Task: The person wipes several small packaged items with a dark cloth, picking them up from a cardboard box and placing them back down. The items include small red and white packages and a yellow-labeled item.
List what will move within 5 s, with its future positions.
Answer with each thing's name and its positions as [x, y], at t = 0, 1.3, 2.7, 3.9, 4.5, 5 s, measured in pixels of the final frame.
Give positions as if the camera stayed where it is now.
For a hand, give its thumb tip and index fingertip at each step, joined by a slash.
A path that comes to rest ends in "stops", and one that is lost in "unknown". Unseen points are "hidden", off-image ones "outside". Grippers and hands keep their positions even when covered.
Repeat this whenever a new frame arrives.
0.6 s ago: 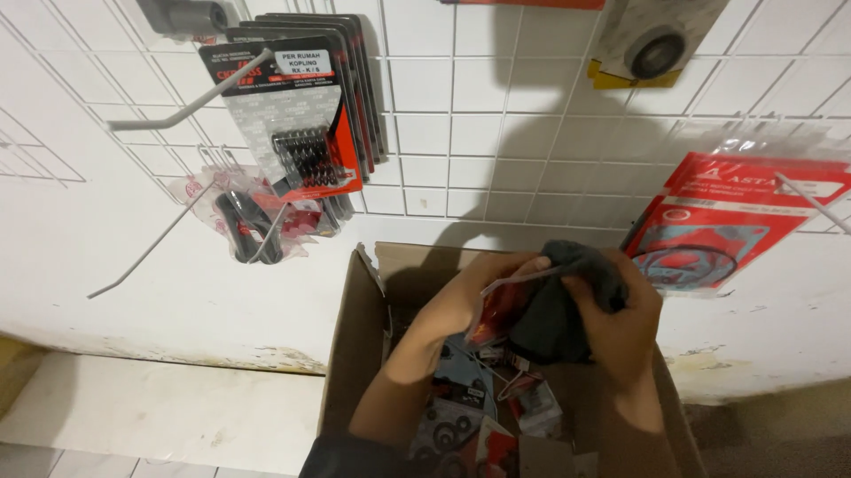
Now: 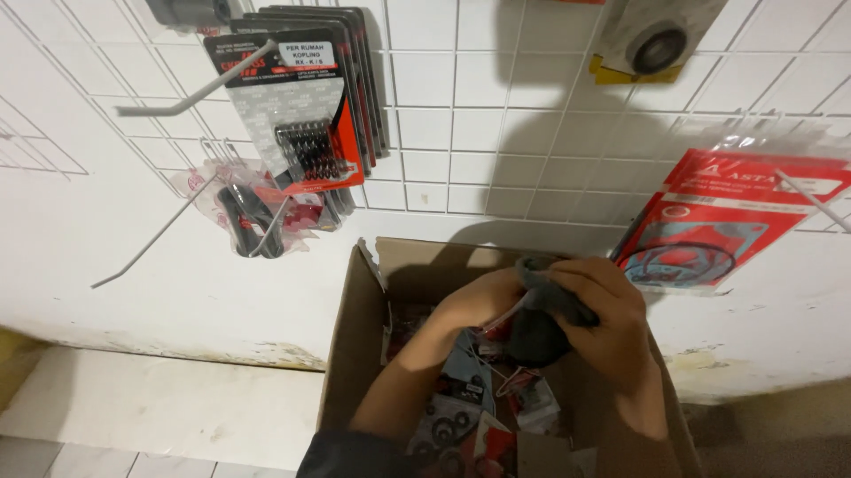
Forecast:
dark gray cloth: [543, 319] [572, 308] [605, 297] [578, 294] [571, 309] [592, 312]
small red parts package: [497, 327] [518, 266] [546, 264] [524, 241] [534, 230] [542, 240]
left hand: [545, 287]/[539, 300] [518, 248]/[502, 231] [541, 281]/[530, 255] [541, 278]/[545, 237] [537, 265]/[534, 217] [530, 237]/[535, 238]
right hand: [550, 304]/[546, 277] [575, 278]/[586, 244] [619, 262]/[634, 249] [598, 268]/[616, 239] [586, 281]/[611, 243] [596, 268]/[606, 261]

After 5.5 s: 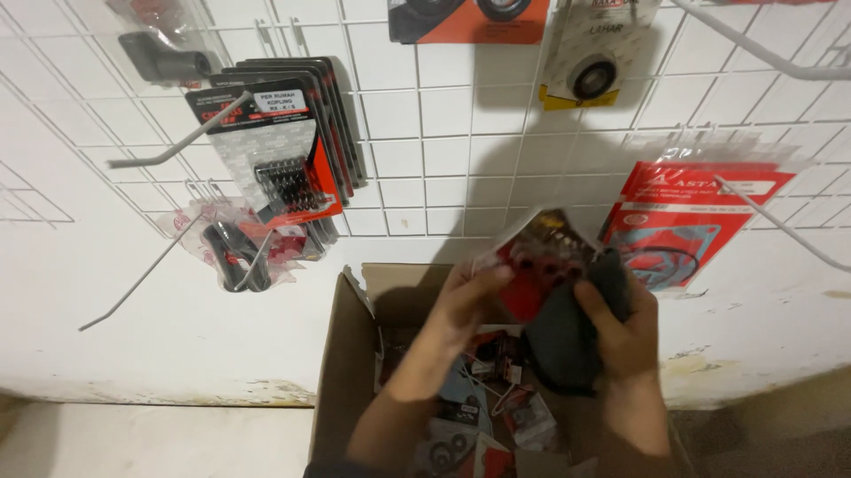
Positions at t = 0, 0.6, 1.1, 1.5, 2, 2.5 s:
dark gray cloth: [569, 328] [535, 330] [564, 331] [541, 329] [538, 337] [511, 311]
small red parts package: [537, 262] [492, 249] [508, 298] [510, 267] [485, 259] [516, 258]
left hand: [509, 276]/[518, 260] [457, 253]/[476, 227] [485, 257]/[496, 272] [459, 249]/[482, 259] [464, 236]/[485, 259] [495, 257]/[516, 269]
right hand: [582, 296]/[589, 275] [543, 302]/[549, 271] [560, 299]/[556, 271] [555, 292]/[557, 269] [523, 306]/[529, 283] [516, 328]/[506, 302]

